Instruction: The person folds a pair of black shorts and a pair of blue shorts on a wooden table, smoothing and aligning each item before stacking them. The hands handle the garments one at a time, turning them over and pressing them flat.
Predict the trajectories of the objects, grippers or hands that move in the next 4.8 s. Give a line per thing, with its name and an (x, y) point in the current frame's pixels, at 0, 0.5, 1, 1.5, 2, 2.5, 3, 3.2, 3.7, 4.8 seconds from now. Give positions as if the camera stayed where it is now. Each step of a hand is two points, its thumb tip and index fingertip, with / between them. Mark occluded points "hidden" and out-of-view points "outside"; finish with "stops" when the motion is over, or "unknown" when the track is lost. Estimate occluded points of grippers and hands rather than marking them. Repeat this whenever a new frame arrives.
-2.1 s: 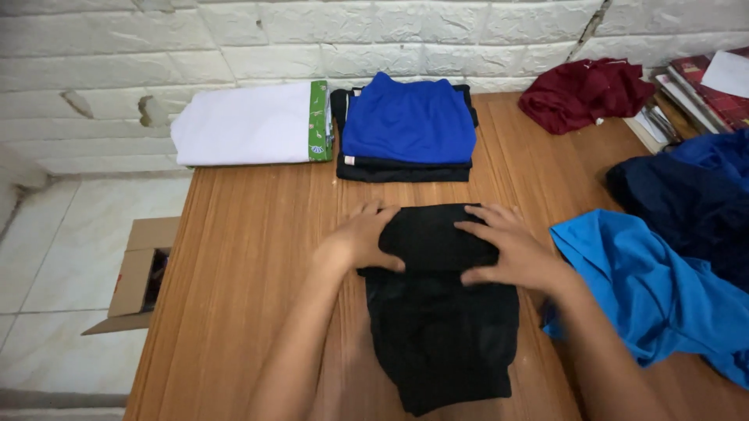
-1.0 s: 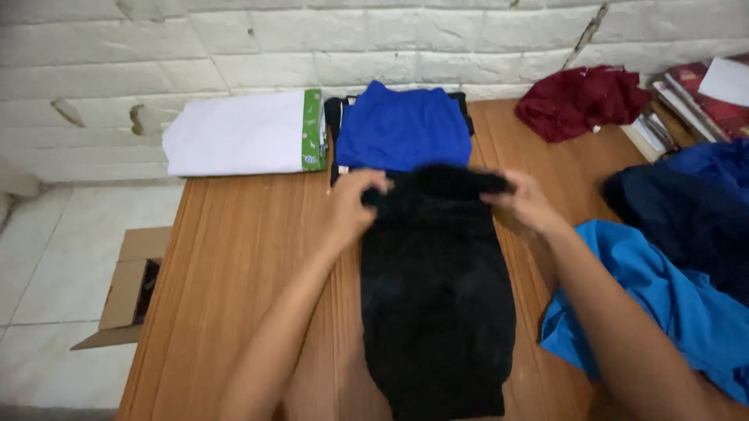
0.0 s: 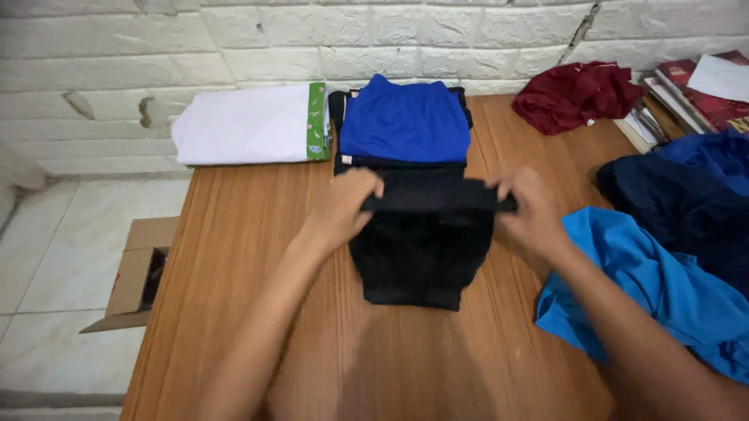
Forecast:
black shorts: (424, 237) (415, 282) (413, 270) (429, 316) (430, 313) (437, 253) (440, 246) (433, 186) (409, 119) (403, 112)
left hand: (371, 209)/(379, 194) (344, 284)/(352, 289) (385, 322)/(402, 285) (411, 260)/(424, 267) (404, 283)/(417, 247) (383, 209)/(366, 201) (395, 223)/(377, 215) (384, 160)/(364, 156) (367, 100)/(342, 96) (401, 222)/(391, 193)
right hand: (491, 213)/(499, 201) (464, 340)/(449, 332) (418, 336)/(408, 287) (461, 291)/(436, 262) (446, 291)/(429, 249) (463, 216)/(473, 198) (462, 226)/(483, 210) (460, 163)/(486, 139) (437, 89)/(468, 71) (459, 216)/(477, 194)

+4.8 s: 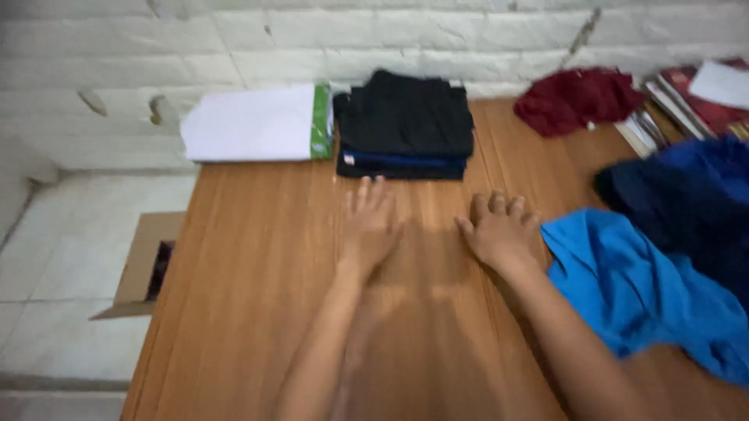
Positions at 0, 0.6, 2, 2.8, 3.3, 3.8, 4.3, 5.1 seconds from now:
light blue shorts: (638, 290) (638, 290) (442, 216) (453, 230) (445, 223) (422, 232) (443, 235) (395, 225)
left hand: (401, 224)/(392, 195) (399, 221)/(388, 200) (376, 165)/(413, 164) (435, 191)/(403, 184) (393, 153)/(405, 157) (396, 188)/(403, 161) (391, 183)/(403, 183) (383, 154)/(385, 167)
right hand: (460, 218)/(479, 196) (464, 225)/(482, 202) (476, 150)/(485, 141) (446, 154)/(454, 183) (477, 166)/(496, 196) (439, 182)/(413, 186) (457, 175)/(463, 172) (402, 200)/(396, 167)

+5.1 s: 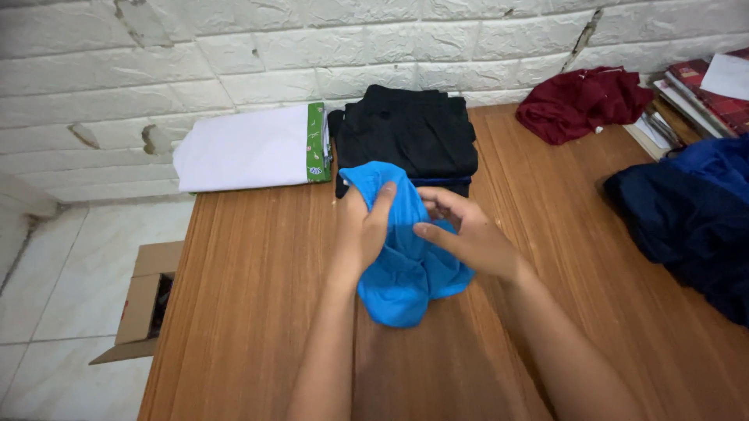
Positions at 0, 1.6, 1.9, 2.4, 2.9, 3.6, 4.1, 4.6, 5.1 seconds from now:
light blue shorts: (403, 246) (451, 231) (403, 226) (421, 207) (450, 224) (407, 218) (437, 217) (448, 219) (466, 206)
left hand: (389, 182)/(392, 193) (392, 197)/(405, 182) (312, 195)/(310, 201) (276, 190)/(309, 188) (348, 183)/(348, 196) (363, 168)/(365, 177) (380, 202)/(379, 179) (369, 243)/(345, 238) (432, 208)/(411, 155)
right hand: (411, 229)/(403, 193) (463, 221)/(448, 226) (493, 213)/(482, 198) (592, 149)/(589, 167) (547, 143)/(537, 144) (497, 184)/(492, 179) (525, 167)/(521, 155) (521, 167)/(512, 161) (419, 221)/(400, 220)

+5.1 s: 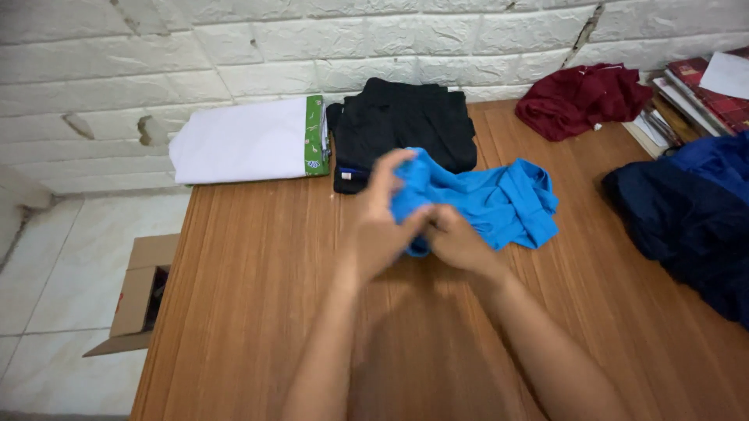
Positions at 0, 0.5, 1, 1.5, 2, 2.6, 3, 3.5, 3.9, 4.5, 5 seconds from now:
light blue shorts: (470, 205) (470, 192) (457, 212) (418, 235) (424, 247) (436, 251) (446, 240) (454, 221) (442, 248) (474, 245) (467, 261)
left hand: (437, 207)/(416, 153) (509, 265)/(515, 236) (491, 235)/(486, 244) (324, 164)/(317, 172) (464, 226)/(442, 217) (393, 177)/(409, 182) (358, 185)/(345, 196) (306, 181)/(311, 212) (366, 180)/(372, 215) (432, 220)/(430, 219) (446, 213)/(444, 207)
right hand: (421, 220)/(402, 218) (430, 222)/(416, 213) (428, 214)/(413, 203) (462, 197)/(446, 161) (497, 164)/(481, 159) (451, 199)/(452, 209) (587, 147)/(577, 153) (687, 137)/(683, 187) (539, 181)/(534, 173) (474, 193)/(468, 177) (462, 200)/(456, 171)

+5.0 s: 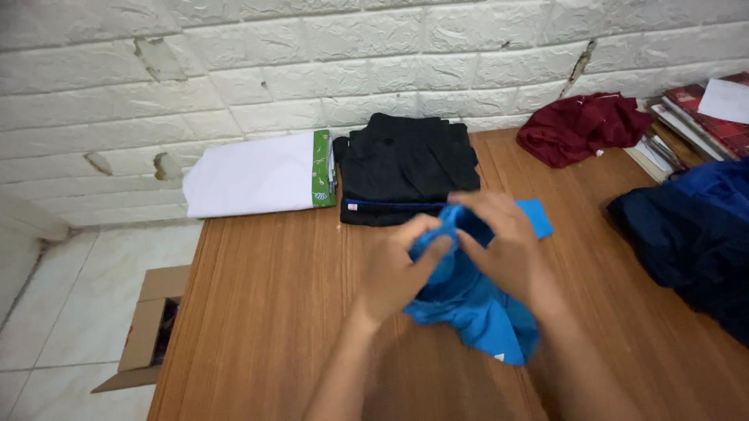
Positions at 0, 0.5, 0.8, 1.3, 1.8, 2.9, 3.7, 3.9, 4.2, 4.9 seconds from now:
light blue shorts: (470, 287) (467, 279) (456, 277) (468, 294) (445, 270) (437, 274) (452, 304) (454, 300) (447, 285) (485, 272)
left hand: (448, 239)/(445, 233) (400, 238)/(408, 232) (364, 256)/(375, 235) (373, 283)/(372, 224) (382, 216)/(364, 208) (384, 227)/(385, 221) (430, 268)/(442, 231) (442, 279)/(436, 265) (391, 241)/(370, 231) (425, 277)/(401, 271)
right hand: (464, 225)/(456, 197) (485, 240)/(476, 216) (540, 217)/(531, 204) (556, 213)/(530, 224) (504, 197)/(510, 212) (503, 200)/(499, 171) (453, 257)/(468, 248) (476, 262)/(476, 245) (522, 271)/(533, 265) (570, 229)/(578, 214)

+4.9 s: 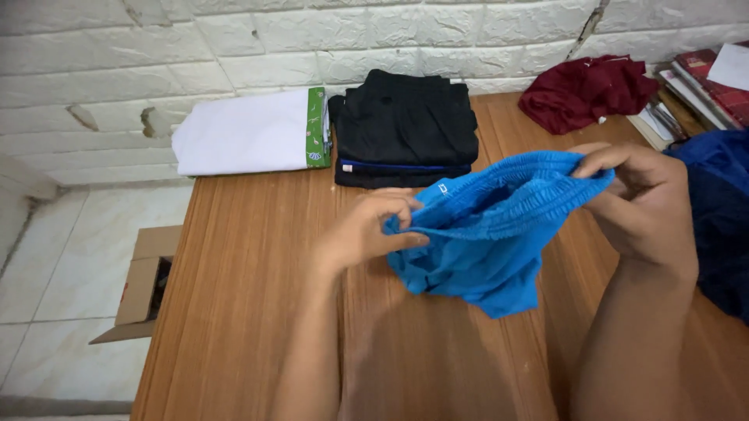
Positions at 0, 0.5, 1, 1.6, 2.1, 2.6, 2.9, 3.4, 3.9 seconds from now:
light blue shorts: (482, 234) (439, 240) (444, 230) (429, 231) (428, 228) (436, 237) (441, 231) (444, 228) (441, 233)
left hand: (422, 239)/(398, 233) (386, 196)/(362, 167) (367, 170)/(360, 172) (363, 162)/(362, 157) (350, 160)/(349, 176) (417, 169)/(410, 156) (425, 176)/(418, 147) (414, 199)/(404, 161) (424, 194)/(422, 149)
right hand: (571, 191)/(580, 177) (510, 207)/(519, 206) (515, 173)/(520, 173) (467, 163)/(475, 158) (463, 152)/(474, 159) (424, 173)/(426, 165) (434, 174)/(440, 147) (488, 188)/(470, 164) (453, 212)/(451, 191)

